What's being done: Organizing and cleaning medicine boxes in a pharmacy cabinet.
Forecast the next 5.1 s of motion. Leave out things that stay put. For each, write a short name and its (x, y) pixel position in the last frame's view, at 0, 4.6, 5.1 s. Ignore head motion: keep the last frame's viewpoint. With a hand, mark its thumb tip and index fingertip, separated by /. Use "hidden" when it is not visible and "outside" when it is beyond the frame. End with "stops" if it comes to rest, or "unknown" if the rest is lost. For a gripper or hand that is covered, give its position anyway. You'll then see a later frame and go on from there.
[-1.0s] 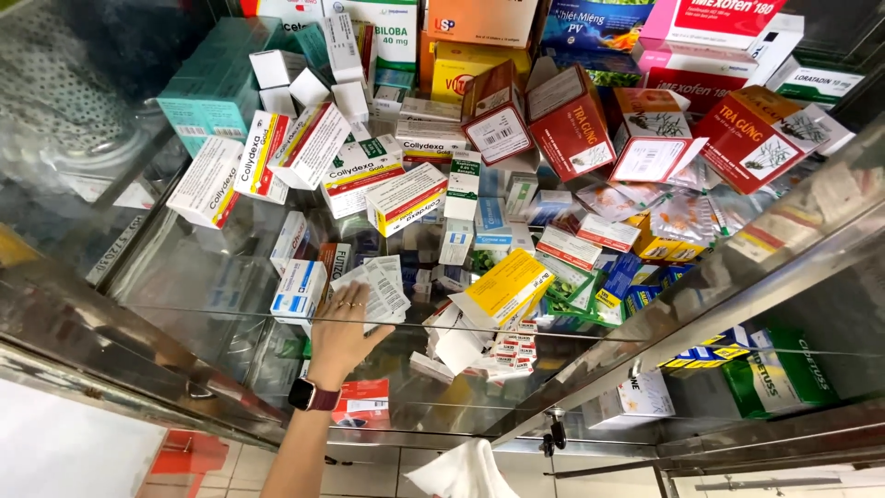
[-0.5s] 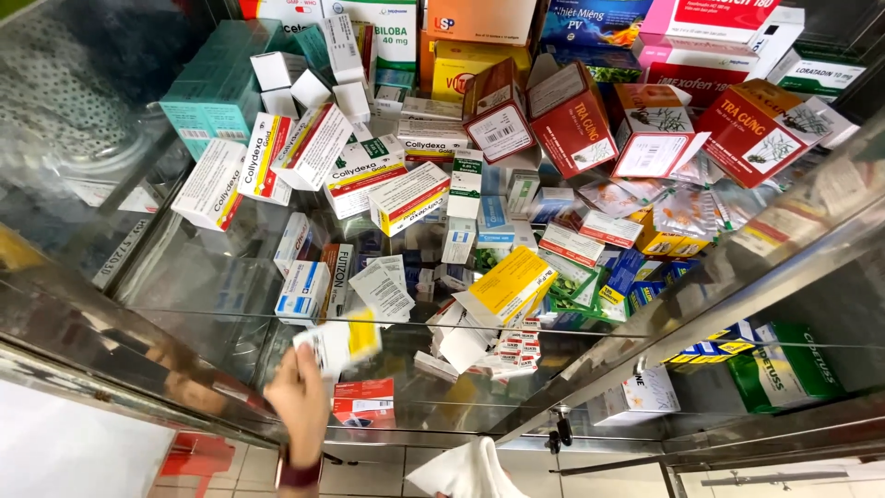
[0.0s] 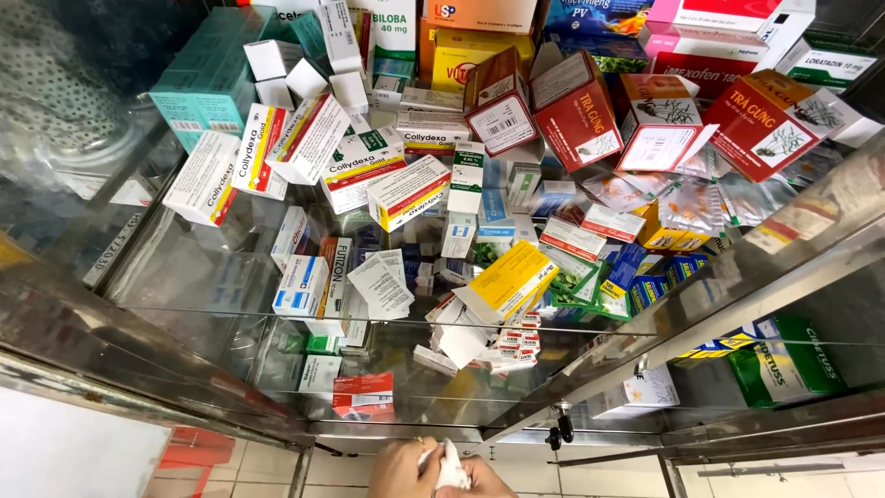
white and yellow gel sachet: (379, 288) (364, 328) (436, 479)
left hand: (440, 450)/(434, 452) (352, 325)/(352, 316) (451, 445)/(446, 445)

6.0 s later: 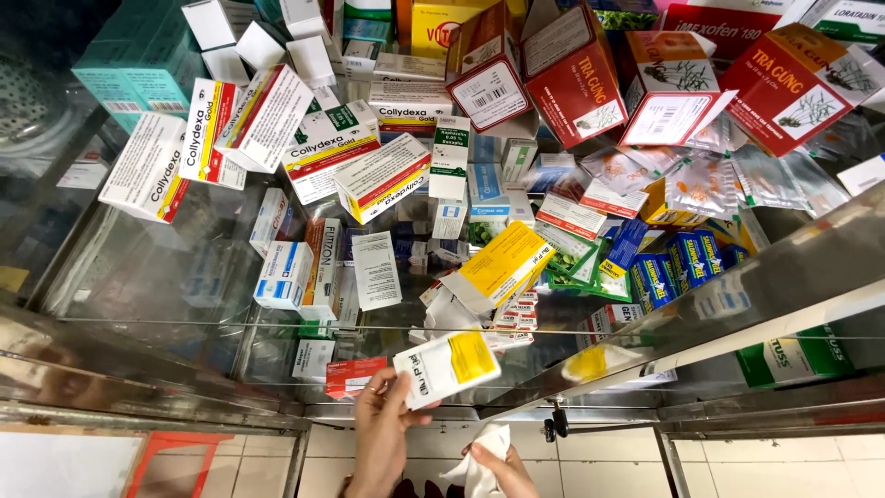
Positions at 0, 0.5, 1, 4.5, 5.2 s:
white and yellow gel sachet: (447, 368) (448, 328) (457, 304) hidden hidden
white and yellow gel sachet: (376, 270) (376, 270) (376, 270) (441, 483) (468, 402)
left hand: (401, 376)/(409, 372) (427, 358)/(428, 345) (464, 327)/(450, 311) (456, 440)/(455, 435) (443, 433)/(441, 440)
right hand: (477, 444)/(472, 444) (472, 450)/(464, 452) (470, 448)/(461, 439) (458, 486)/(446, 472) (477, 426)/(475, 411)

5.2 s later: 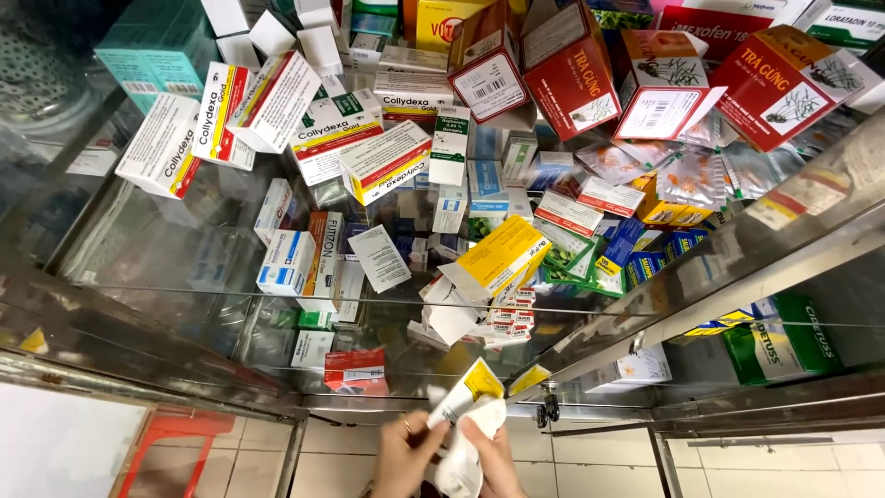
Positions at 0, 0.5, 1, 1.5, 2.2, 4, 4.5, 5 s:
white and yellow gel sachet: (465, 394) (446, 406) (439, 355) (449, 316) (459, 289) hidden hidden hidden
white and yellow gel sachet: (379, 259) (379, 259) (379, 259) (379, 259) (379, 259) (382, 259) (378, 340) (438, 454)
left hand: (439, 423)/(437, 431) (409, 421)/(411, 423) (413, 382)/(421, 377) (433, 339)/(436, 329) (474, 307)/(452, 288) (409, 290)/(389, 267) (401, 393)/(384, 350) (430, 443)/(428, 438)
right hand: (474, 419)/(472, 404) (464, 415)/(460, 409) (481, 416)/(471, 417) (474, 431)/(463, 433) (476, 430)/(467, 427) unknown

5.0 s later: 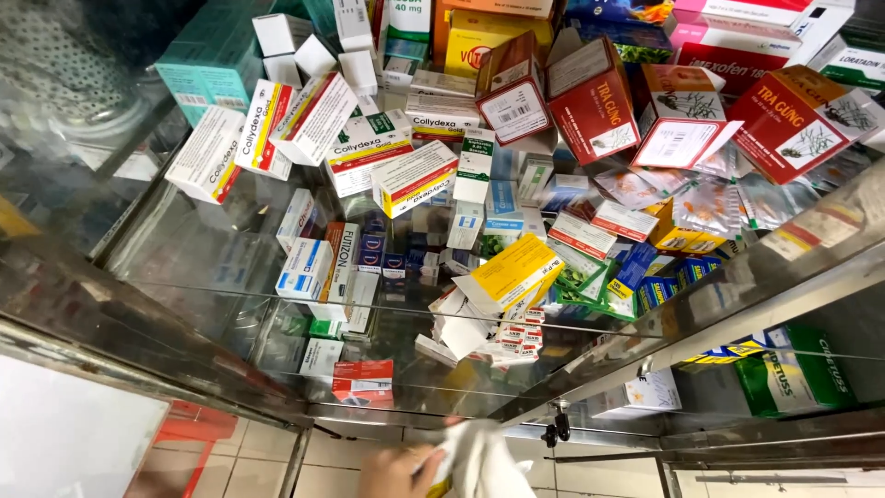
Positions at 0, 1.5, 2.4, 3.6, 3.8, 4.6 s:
white cleaning cloth: (484, 462) (481, 470) (478, 481) (482, 479) (486, 478) (493, 481)
white and yellow gel sachet: (442, 468) (442, 361) (467, 334) hidden hidden hidden
left hand: (437, 453)/(434, 449) (415, 387)/(419, 378) (454, 356)/(463, 347) (513, 337)/(452, 304) (527, 331)/(468, 293) (482, 339)/(422, 313)
right hand: (458, 481)/(450, 465) (494, 434)/(484, 438) (486, 447)/(475, 450) (489, 449)/(480, 442) (490, 448)/(479, 447) (499, 453)/(488, 454)

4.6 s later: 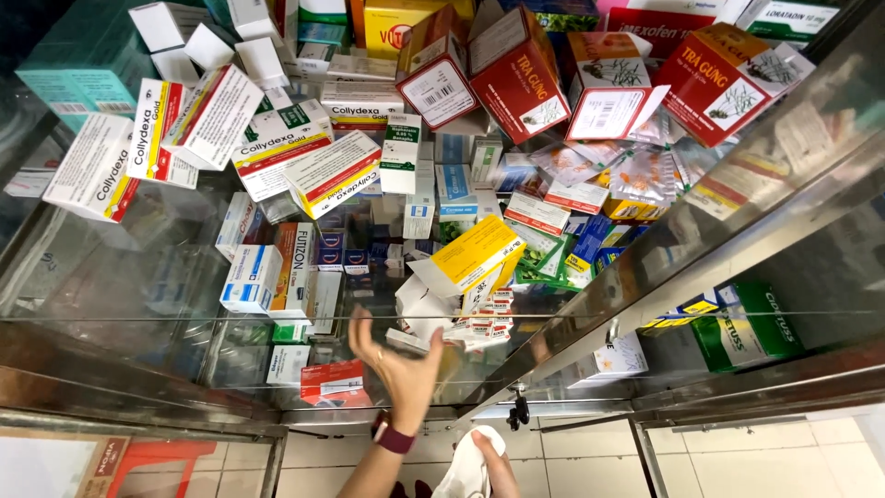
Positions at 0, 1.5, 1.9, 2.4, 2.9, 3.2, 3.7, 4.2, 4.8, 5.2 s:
white cleaning cloth: (467, 465) (542, 447) (549, 302) stops
yellow and white Alu-P gel box: (470, 261) (394, 299) (387, 311) (355, 331) (343, 333) (342, 326) (362, 324) (361, 324) stops
left hand: (438, 328)/(371, 309) (424, 352)/(329, 323) (365, 349)/(323, 281) (336, 348)/(294, 275) (297, 323)/(253, 294) (346, 340)/(335, 321) (353, 343)/(346, 319) (347, 337)/(344, 324) (350, 340)/(345, 325) (342, 312)/(320, 276)
right hand: (477, 433)/(466, 435) (548, 437)/(531, 422) (600, 330)/(627, 311) (526, 410)/(559, 406) (362, 350)/(363, 303) (363, 321)/(370, 275) (421, 347)/(443, 329) (375, 363)/(374, 353) (372, 362)/(368, 342) (371, 372)/(368, 352)

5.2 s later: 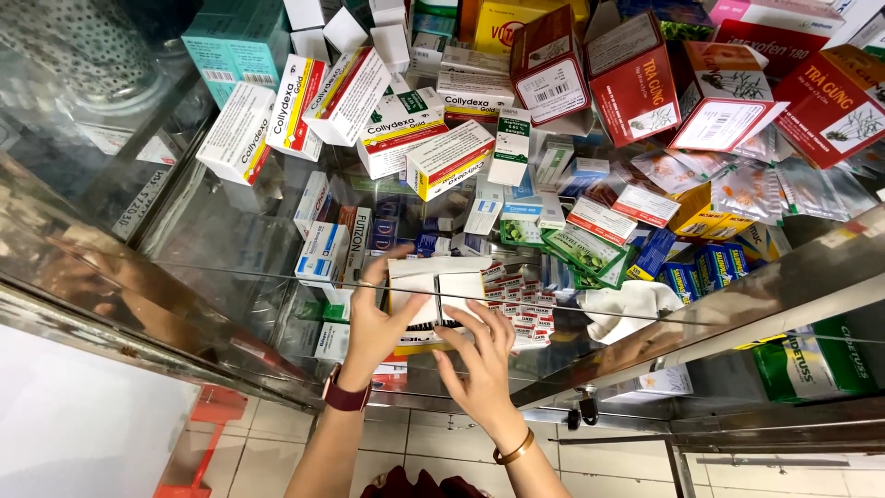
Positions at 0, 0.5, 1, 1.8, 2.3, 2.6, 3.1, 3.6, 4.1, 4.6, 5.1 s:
left hand: (420, 291)/(403, 254) (418, 323)/(431, 303) (422, 323)/(433, 303) (423, 325)/(435, 310) (441, 341)/(433, 334) (444, 325)/(430, 326) (449, 330)/(429, 337) (443, 337)/(442, 324) (435, 338)/(441, 333) (434, 331)/(438, 324) (441, 329)/(398, 262)
right hand: (438, 352)/(440, 332) (444, 355)/(445, 334) (444, 355)/(447, 334) (446, 357)/(446, 335) (453, 342)/(461, 315) (463, 331)/(455, 311) (461, 331)/(455, 311) (458, 333)/(454, 309) (456, 333)/(454, 309) (455, 333)/(454, 307) (453, 354)/(463, 319)

